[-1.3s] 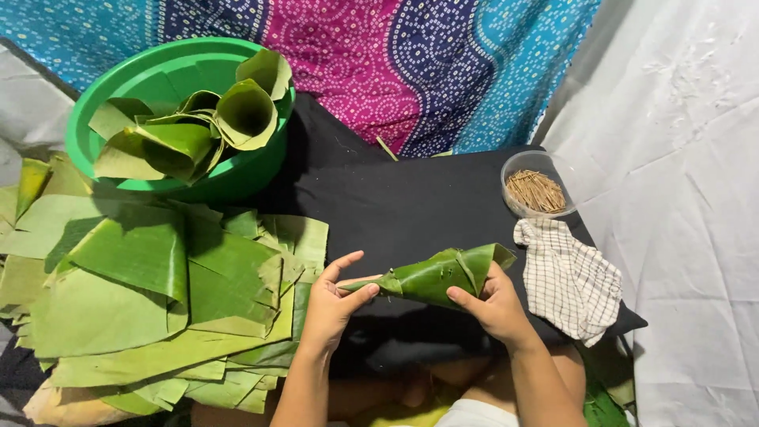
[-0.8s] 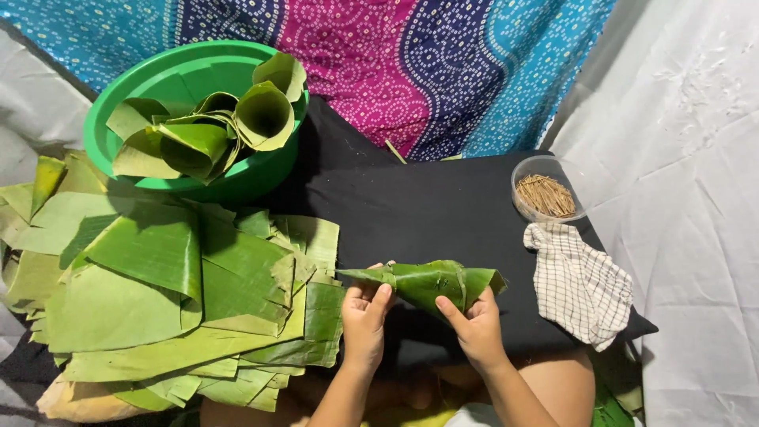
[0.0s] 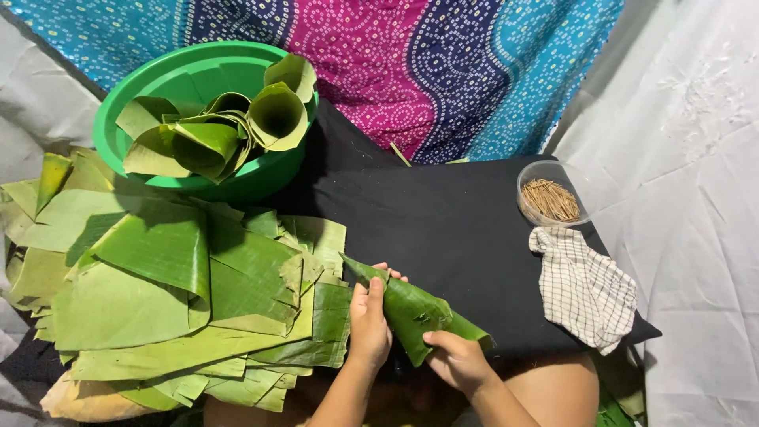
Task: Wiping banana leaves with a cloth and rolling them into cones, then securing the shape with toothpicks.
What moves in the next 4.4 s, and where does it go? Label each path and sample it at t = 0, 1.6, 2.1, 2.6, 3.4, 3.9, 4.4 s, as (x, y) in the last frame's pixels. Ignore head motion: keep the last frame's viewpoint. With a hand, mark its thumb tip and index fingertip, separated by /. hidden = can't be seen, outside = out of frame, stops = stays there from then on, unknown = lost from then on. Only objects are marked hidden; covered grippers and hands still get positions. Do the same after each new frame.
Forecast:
rolled banana leaf cone: (415, 314) (421, 297) (435, 314) (432, 327) (432, 322) (427, 292) (404, 305)
left hand: (377, 281)/(385, 267) (363, 267)/(375, 261) (371, 262)/(382, 248) (385, 263)/(394, 254) (374, 254)/(389, 254) (364, 254)/(359, 247) (313, 251)/(342, 243)
right hand: (428, 338)/(413, 318) (433, 326)/(426, 310) (428, 358)/(425, 338) unknown

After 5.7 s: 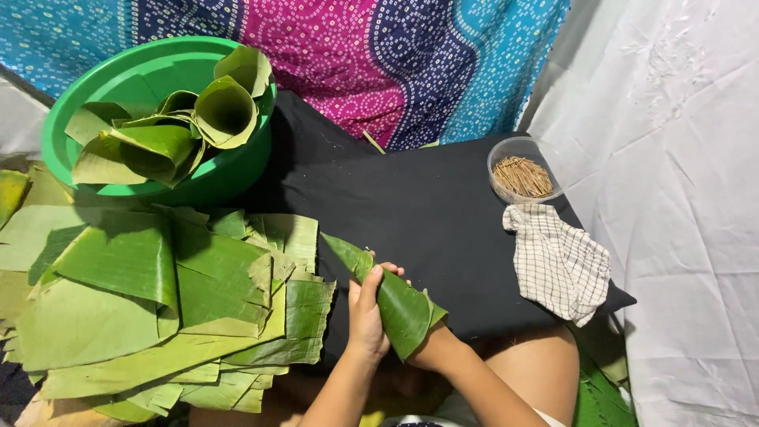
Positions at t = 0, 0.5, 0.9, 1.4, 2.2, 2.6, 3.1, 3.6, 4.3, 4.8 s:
rolled banana leaf cone: (395, 302) (379, 291) (396, 293) (393, 284) (373, 295) (362, 287) (263, 135) (193, 129) stops
bunch of flat banana leaves: (222, 285) (222, 285) (222, 285) (222, 285) (222, 285) (222, 285) (222, 285) (222, 285) (221, 256) (175, 257)
left hand: (376, 272)/(372, 256) (343, 270)/(357, 258) (334, 269)/(345, 256) (338, 267)/(342, 251) (347, 282)/(326, 281) (342, 270)/(318, 248) (289, 145)/(239, 110) (211, 181)/(188, 148) (193, 321)/(200, 298) (149, 296)/(166, 303)
right hand: (415, 383)/(385, 351) (396, 332)/(384, 306) (398, 322)/(388, 307) (416, 318)/(404, 303) (392, 338)/(381, 305) (372, 283)/(370, 238) (292, 111)/(278, 82) (261, 130)/(282, 106) (271, 247)/(268, 214) (271, 283)/(273, 257)

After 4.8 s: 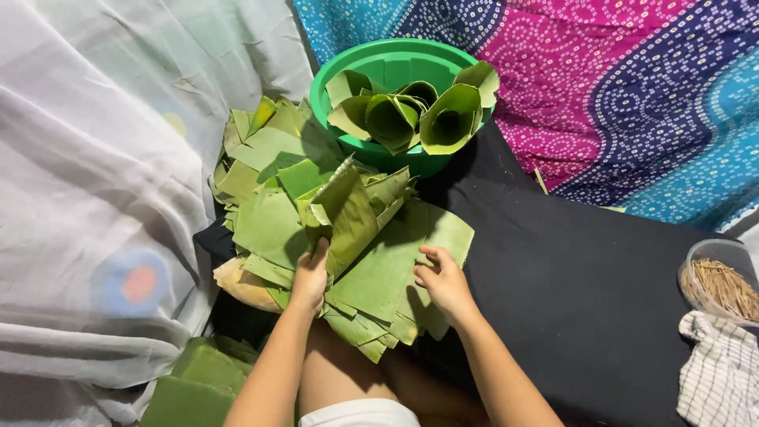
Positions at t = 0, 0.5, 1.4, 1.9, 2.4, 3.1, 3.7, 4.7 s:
square banana leaf piece: (382, 270) (378, 268) (574, 341) (566, 345) (597, 344) (594, 342) (553, 335) (556, 339)
white checkered cloth: (721, 374) (721, 374) (721, 374) (744, 353) (548, 307) (548, 327) (667, 387) (696, 364)
bunch of flat banana leaves: (347, 213) (350, 219) (384, 246) stops
left hand: (323, 235)/(324, 245) (328, 240)/(331, 271) (509, 354)/(513, 335) (507, 362)/(499, 301) (499, 363)/(494, 305) (499, 358)/(493, 299) (503, 361)/(493, 297) (495, 363)/(489, 301)
right hand: (415, 270)/(421, 249) (391, 279)/(385, 258) (663, 366)/(654, 332) (720, 374)/(732, 349) (498, 321)/(505, 286) (529, 331)/(543, 302) (629, 367)/(644, 345) (684, 369)/(694, 342)

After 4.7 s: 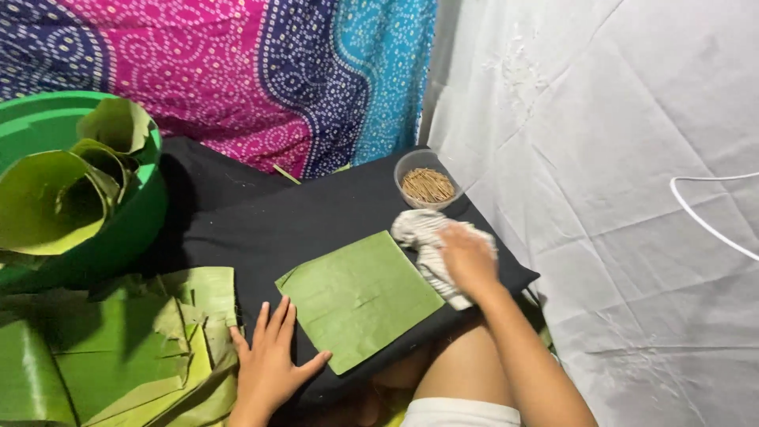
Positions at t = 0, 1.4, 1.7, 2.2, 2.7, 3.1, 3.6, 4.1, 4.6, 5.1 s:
square banana leaf piece: (359, 299) (367, 314) (364, 307) (390, 289) (348, 326) (374, 266) (362, 309) (345, 302) (345, 305) (358, 308)
white checkered cloth: (439, 251) (490, 250) (476, 249) (319, 312) (379, 273) (349, 327) (453, 270) (444, 277) stops
left hand: (329, 358)/(292, 310) (330, 351)/(307, 307) (330, 351)/(302, 309) (310, 364)/(293, 330) (328, 354)/(300, 324) (321, 357)/(289, 329) (349, 417)/(342, 340) (326, 358)/(323, 329) (326, 339)/(315, 312) (316, 365)/(329, 314)
right hand: (444, 254)/(440, 230) (422, 251)/(426, 222) (467, 246)/(462, 220) (302, 337)/(295, 302) (374, 276)/(370, 257) (335, 350)/(329, 313) (454, 253)/(449, 226) (407, 325)/(370, 309) (380, 281)/(374, 266) (372, 274)/(374, 297)

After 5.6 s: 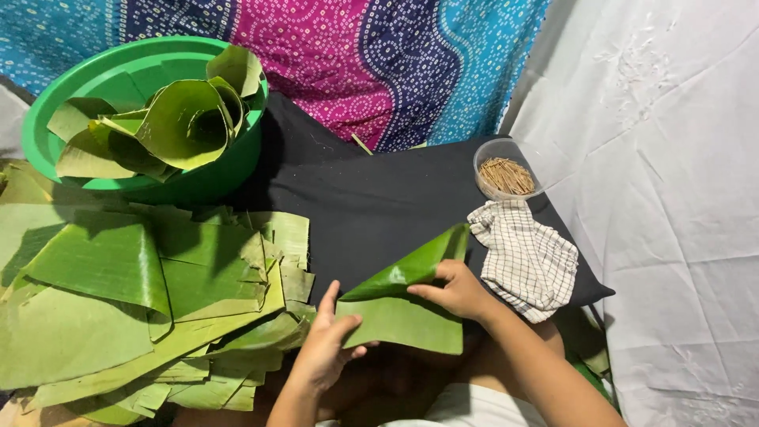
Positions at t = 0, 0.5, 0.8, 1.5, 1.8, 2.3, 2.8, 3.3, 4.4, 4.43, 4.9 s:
square banana leaf piece: (409, 294) (407, 311) (418, 326) (427, 311) (426, 309) (419, 312) (405, 273) (427, 271) (434, 164) stops
left hand: (357, 318)/(337, 284) (392, 327)/(406, 293) (387, 342)/(393, 309) (383, 364)/(399, 301) (389, 344)/(402, 339) (381, 326)/(403, 336) (375, 303)/(403, 318) (408, 327)/(420, 324) (448, 201)/(457, 198) stops
right hand: (415, 292)/(411, 283) (413, 325)/(404, 316) (429, 344)/(418, 337) (442, 324)/(439, 322) (449, 299)/(436, 312) (447, 317)/(438, 310) (435, 299)/(475, 244) (420, 320)/(450, 256) (484, 206)/(488, 205) (481, 207)/(487, 205) (487, 197)/(487, 192)

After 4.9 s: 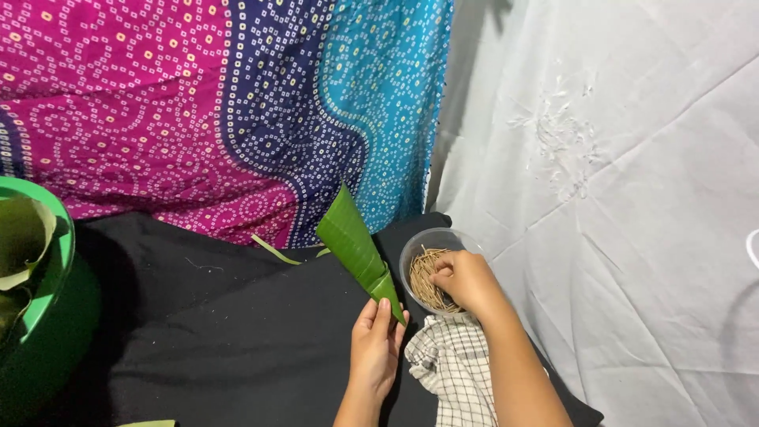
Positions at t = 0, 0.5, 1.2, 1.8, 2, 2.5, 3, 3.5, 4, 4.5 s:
square banana leaf piece: (358, 250) (373, 244) (374, 241) (371, 245) (371, 242) (369, 243) stops
wooden toothpick: hidden hidden hidden hidden hidden (442, 265) (407, 272) (404, 281) (402, 284) hidden
left hand: (384, 301)/(397, 294) (398, 301)/(398, 283) stops
right hand: (437, 281)/(437, 273) (444, 274)/(443, 256) (434, 280)/(438, 270) (448, 273)/(439, 262) (449, 272)/(438, 257) (450, 266)/(446, 264) (415, 282)/(412, 252) (416, 278)/(414, 269) (414, 280)/(413, 273) (447, 267)/(440, 254)

